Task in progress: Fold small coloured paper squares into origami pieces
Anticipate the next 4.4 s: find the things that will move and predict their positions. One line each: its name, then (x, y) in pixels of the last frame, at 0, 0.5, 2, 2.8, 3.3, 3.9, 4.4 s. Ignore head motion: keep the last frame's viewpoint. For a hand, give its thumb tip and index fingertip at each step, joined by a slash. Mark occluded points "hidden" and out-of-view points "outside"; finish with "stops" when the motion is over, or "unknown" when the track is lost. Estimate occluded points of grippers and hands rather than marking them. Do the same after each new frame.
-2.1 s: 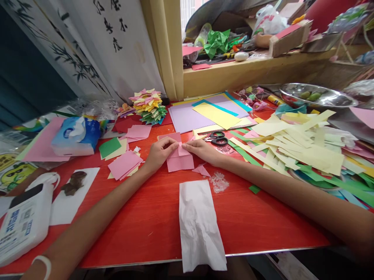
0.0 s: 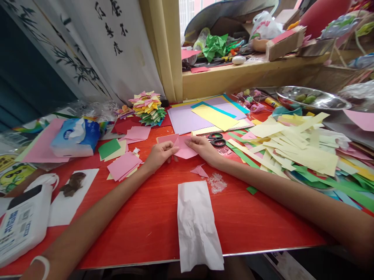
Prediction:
pink origami paper: (184, 148) (181, 151) (182, 155) (182, 155) (182, 156) stops
right hand: (186, 141)/(185, 147) (184, 145)/(176, 143) (182, 146)/(175, 147) (181, 148)/(176, 148) (180, 148)/(175, 149) (180, 150)/(176, 152) (180, 149)/(178, 154)

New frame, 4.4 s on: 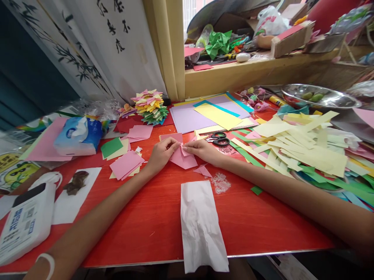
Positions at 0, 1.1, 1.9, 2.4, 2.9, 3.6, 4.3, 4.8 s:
pink origami paper: (183, 157) (189, 152) (187, 155) (187, 155) (186, 154) (185, 155) (182, 153) (184, 138)
right hand: (183, 148)/(180, 153) (189, 139)/(181, 141) (186, 147)/(180, 145) (185, 147)/(181, 149) (186, 147)/(186, 153) (184, 147)/(193, 155) (186, 144)/(190, 151) (188, 140)/(187, 145)

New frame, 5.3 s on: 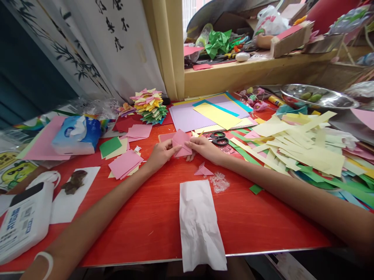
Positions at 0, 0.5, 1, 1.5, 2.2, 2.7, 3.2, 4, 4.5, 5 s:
pink origami paper: (182, 144) (182, 147) (184, 147) (183, 149) (185, 154) (182, 145) (183, 147) (177, 143) (181, 152) (181, 154)
left hand: (182, 146)/(177, 151) (179, 143)/(179, 142) (176, 143)/(180, 138) (174, 146)/(183, 142) (182, 147)/(183, 145) (177, 141)/(178, 138) (181, 145)/(177, 145) (172, 137)/(175, 133) (182, 147)/(183, 140) (183, 148)/(182, 149)
right hand: (184, 142)/(187, 152) (186, 143)/(186, 148) (189, 140)/(183, 138) (187, 139)/(186, 145) (186, 143)/(186, 150) (184, 144)/(185, 147) (185, 144)/(180, 142) (187, 146)/(178, 145) (183, 146)/(184, 150) (185, 145)/(186, 149)

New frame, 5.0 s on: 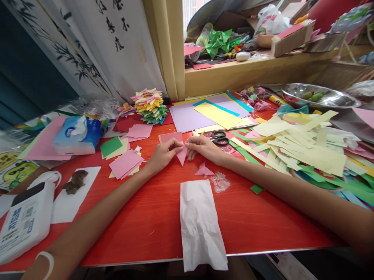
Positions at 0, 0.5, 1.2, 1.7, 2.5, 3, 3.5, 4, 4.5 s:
pink origami paper: (182, 154) (181, 151) (182, 144) stops
left hand: (183, 148)/(182, 149) (179, 144)/(180, 142) (179, 144)/(179, 142) (179, 144)/(178, 141) (178, 145)/(179, 142) (179, 145)/(178, 142) (180, 145)/(182, 144) (180, 145)/(185, 146) (181, 146)/(182, 142)
right hand: (185, 145)/(187, 149) (186, 144)/(188, 148) (187, 144)/(187, 140) (189, 142)/(187, 138) (188, 143)/(185, 140) (188, 143)/(185, 139) (188, 140)/(187, 141) stops

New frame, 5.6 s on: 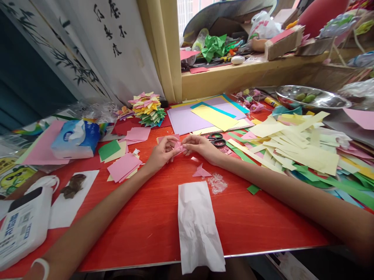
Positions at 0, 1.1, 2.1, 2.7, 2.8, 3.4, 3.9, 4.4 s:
pink origami paper: (178, 147) (180, 154) (181, 150) (181, 148) (181, 149) (185, 148) (177, 146) (179, 146)
left hand: (181, 150)/(178, 142) (182, 152)/(182, 148) (181, 149)/(180, 147) (180, 150)/(183, 139) (181, 152)/(185, 143) (182, 151)/(188, 139) (176, 144)/(180, 142) (178, 146)/(184, 141)
right hand: (183, 147)/(183, 145) (183, 148)/(184, 148) (181, 149)/(187, 153) (183, 146)/(185, 153) (183, 146)/(185, 153) (185, 146)/(181, 152) (184, 142)/(181, 141) (183, 145)/(183, 153)

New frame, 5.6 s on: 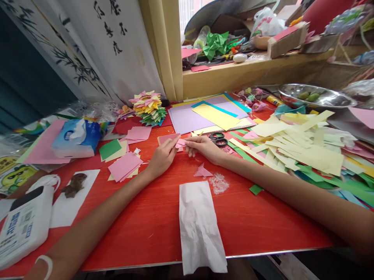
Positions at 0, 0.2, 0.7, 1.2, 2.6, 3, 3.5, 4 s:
left hand: (178, 147)/(183, 136) (181, 149)/(182, 137) (177, 144)/(180, 147) (179, 147)/(179, 150) (180, 148)/(180, 148) (177, 148)/(182, 146) (174, 145)/(179, 144) (178, 145)/(178, 144)
right hand: (185, 143)/(183, 146) (186, 143)/(185, 148) (182, 151)/(183, 151) (184, 147)/(186, 148) (186, 148)/(186, 145) (187, 145)/(187, 143) (184, 149)/(181, 144) (186, 146)/(184, 142)

